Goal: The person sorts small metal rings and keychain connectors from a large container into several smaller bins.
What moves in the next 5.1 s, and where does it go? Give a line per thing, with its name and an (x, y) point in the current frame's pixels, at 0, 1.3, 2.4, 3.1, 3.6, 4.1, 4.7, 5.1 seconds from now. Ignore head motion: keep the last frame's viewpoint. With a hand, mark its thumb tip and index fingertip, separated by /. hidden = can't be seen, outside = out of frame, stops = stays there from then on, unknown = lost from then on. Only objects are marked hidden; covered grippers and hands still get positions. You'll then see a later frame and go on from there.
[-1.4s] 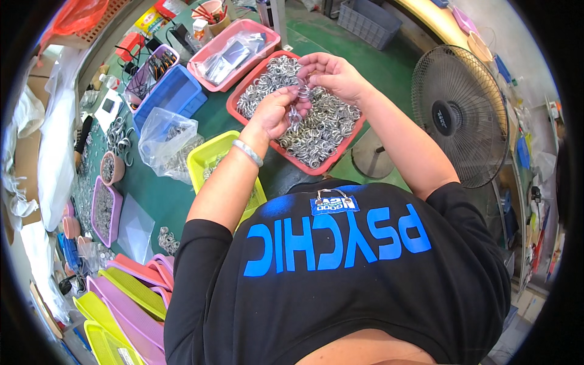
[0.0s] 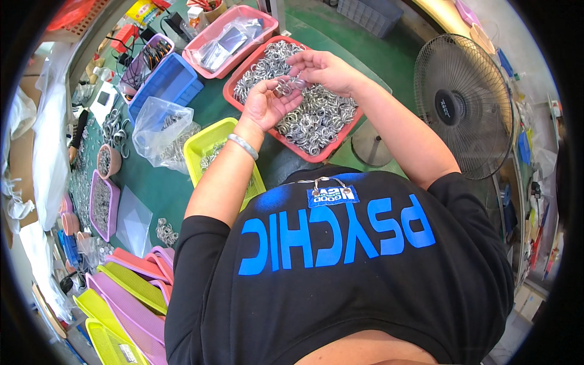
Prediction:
bunch of silver metal rings: (288, 87) (266, 120) (304, 98) (285, 112) (282, 117) (284, 121) (280, 122) (271, 129)
left hand: (278, 80)/(289, 77) (261, 106)/(271, 105) (296, 105)/(301, 98) (276, 99)/(288, 103) (275, 109)/(281, 108) (280, 111)/(290, 107) (273, 103)/(291, 105) (271, 118)/(278, 111)
right hand: (302, 78)/(286, 64) (302, 100)/(290, 83) (316, 92)/(301, 82) (325, 82)/(315, 70) (327, 101)/(314, 89) (322, 93)/(311, 73) (302, 100)/(283, 81) (327, 107)/(312, 100)

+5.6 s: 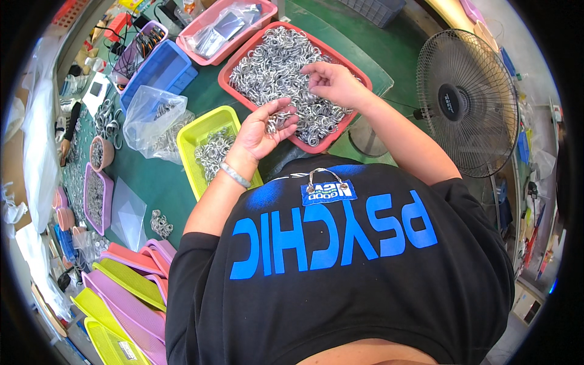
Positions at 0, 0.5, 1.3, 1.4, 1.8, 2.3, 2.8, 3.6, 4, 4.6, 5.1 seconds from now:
bunch of silver metal rings: (278, 120) (227, 140) hidden hidden hidden hidden hidden hidden hidden hidden hidden
bunch of silver metal rings: hidden hidden hidden hidden (281, 45) (293, 57) (306, 47) (290, 73) (261, 92) (260, 109) (273, 99)
left hand: (274, 102)/(287, 101) (227, 129)/(231, 127) (240, 172)/(235, 167) (242, 171)/(237, 167) (253, 145)/(247, 138) (281, 56)/(283, 56) (279, 42)/(291, 38) (289, 56)/(295, 56) (257, 87)/(262, 77) (255, 97)/(262, 93) (263, 82)/(276, 79)
right hand: (313, 90)/(302, 75) (336, 71)/(327, 56) (284, 49)/(268, 39) (284, 49)/(270, 43) (290, 51)/(270, 36) (308, 68)/(290, 35) (325, 57)/(316, 31) (324, 59)/(314, 23) (323, 52)/(311, 39) (307, 47)/(295, 33) (294, 46)/(283, 33)

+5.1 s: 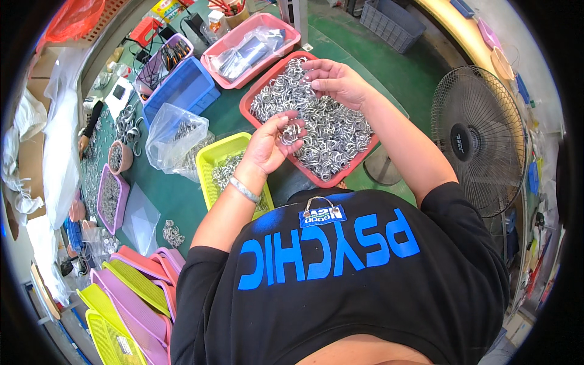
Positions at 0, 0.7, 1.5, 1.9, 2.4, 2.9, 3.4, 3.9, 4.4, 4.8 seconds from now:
bunch of silver metal rings: (290, 134) (292, 141) (281, 152) (282, 155) (285, 150) hidden hidden hidden hidden hidden
left hand: (282, 117)/(294, 114) (282, 121)/(296, 124) (275, 135)/(287, 135) (278, 139)/(288, 133) (276, 137)/(288, 128) (234, 181)/(231, 175) (255, 144)/(250, 136) (268, 143)/(264, 136) (268, 143)/(265, 134) (281, 114)/(282, 107)
right hand: (314, 83)/(305, 68) (313, 92)/(304, 77) (320, 97)/(308, 87) (321, 98)/(311, 84) (301, 115)/(286, 99) (307, 69)/(291, 55) (305, 75)/(291, 56) (305, 74)/(295, 55) (305, 74)/(291, 62) (298, 76)/(289, 60)

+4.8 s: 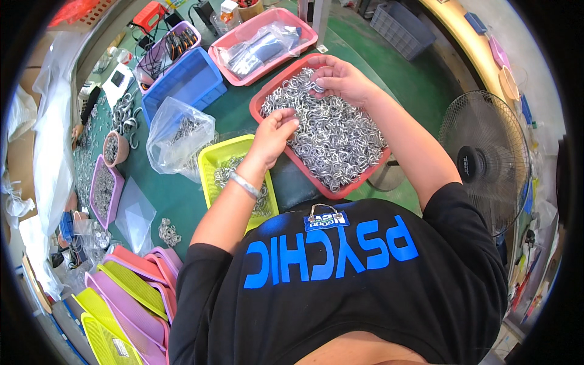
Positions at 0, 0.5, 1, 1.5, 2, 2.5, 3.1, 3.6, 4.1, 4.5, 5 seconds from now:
bunch of silver metal rings: (317, 87) (311, 105) (312, 115) (313, 117) (311, 120) hidden hidden hidden hidden hidden hidden
left hand: (296, 120)/(296, 112) (298, 104)/(304, 99) (298, 106)/(308, 101) (295, 108)/(306, 102) (292, 109)/(305, 103) (251, 155)/(253, 149) (279, 149)/(276, 142) (300, 137)/(298, 132) (300, 133)/(297, 124) (323, 109)/(321, 95) (318, 104)/(319, 105)
right hand: (318, 82)/(309, 64) (327, 105)/(314, 73) (325, 112)/(315, 79) (328, 112)/(320, 82) (328, 113)/(319, 83) (339, 115)/(329, 98) (332, 112)/(313, 98) (329, 119)/(309, 102) (334, 117)/(318, 100) (342, 109)/(330, 84) (350, 123)/(339, 101)

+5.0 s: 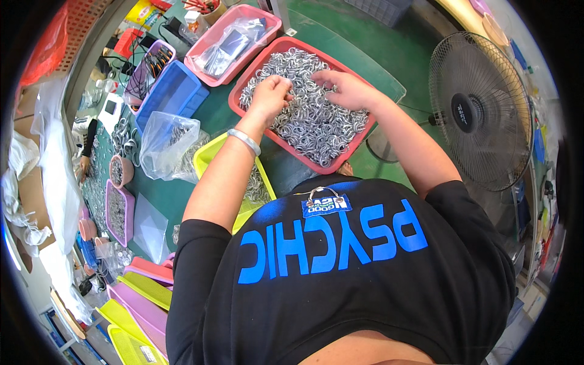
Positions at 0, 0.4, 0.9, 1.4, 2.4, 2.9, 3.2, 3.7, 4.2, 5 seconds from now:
chain-like bunch of silver metal rings: hidden hidden (303, 93) (309, 80) (306, 67) (303, 66) (301, 68) (298, 72) (270, 111) hidden
left hand: (291, 85)/(293, 86) (300, 117)/(293, 104) (299, 79)/(300, 86) (289, 74)/(303, 79) (294, 95)/(312, 73) (294, 86)/(305, 71) (286, 70)/(307, 67) (287, 66)/(303, 64) (247, 88)/(282, 83) (284, 137)/(275, 122)
right hand: (327, 95)/(311, 76) (328, 109)/(312, 92) (317, 104)/(311, 81) (332, 66)/(321, 58) (327, 34)/(311, 24) unknown

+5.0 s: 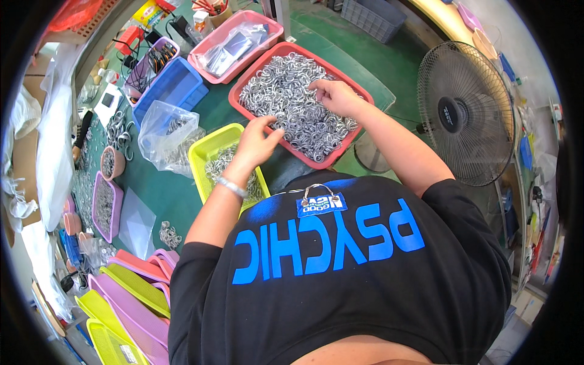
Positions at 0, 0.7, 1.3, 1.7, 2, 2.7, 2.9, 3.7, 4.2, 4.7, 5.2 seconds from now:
bunch of silver metal rings: hidden (318, 97) (315, 84) (310, 85) (313, 85) (304, 88) (294, 97) hidden hidden hidden hidden
left hand: (280, 132)/(273, 118) (312, 107)/(310, 99) (312, 96)/(311, 81) (311, 98)/(307, 80) (302, 89)/(304, 80) (282, 82)/(291, 81) (271, 83)/(288, 83) (253, 152)/(250, 146) (285, 124)/(286, 112) (293, 105)/(291, 103) (279, 86)/(290, 90)
right hand: (326, 100)/(310, 90) (327, 107)/(314, 84) (331, 82)/(318, 61) (324, 84)/(312, 57) (324, 84)/(313, 53) (320, 91)/(306, 52) (310, 101)/(289, 67) (299, 118)/(283, 106) (310, 114)/(295, 101) (316, 111)/(302, 96) (312, 98)/(298, 77)

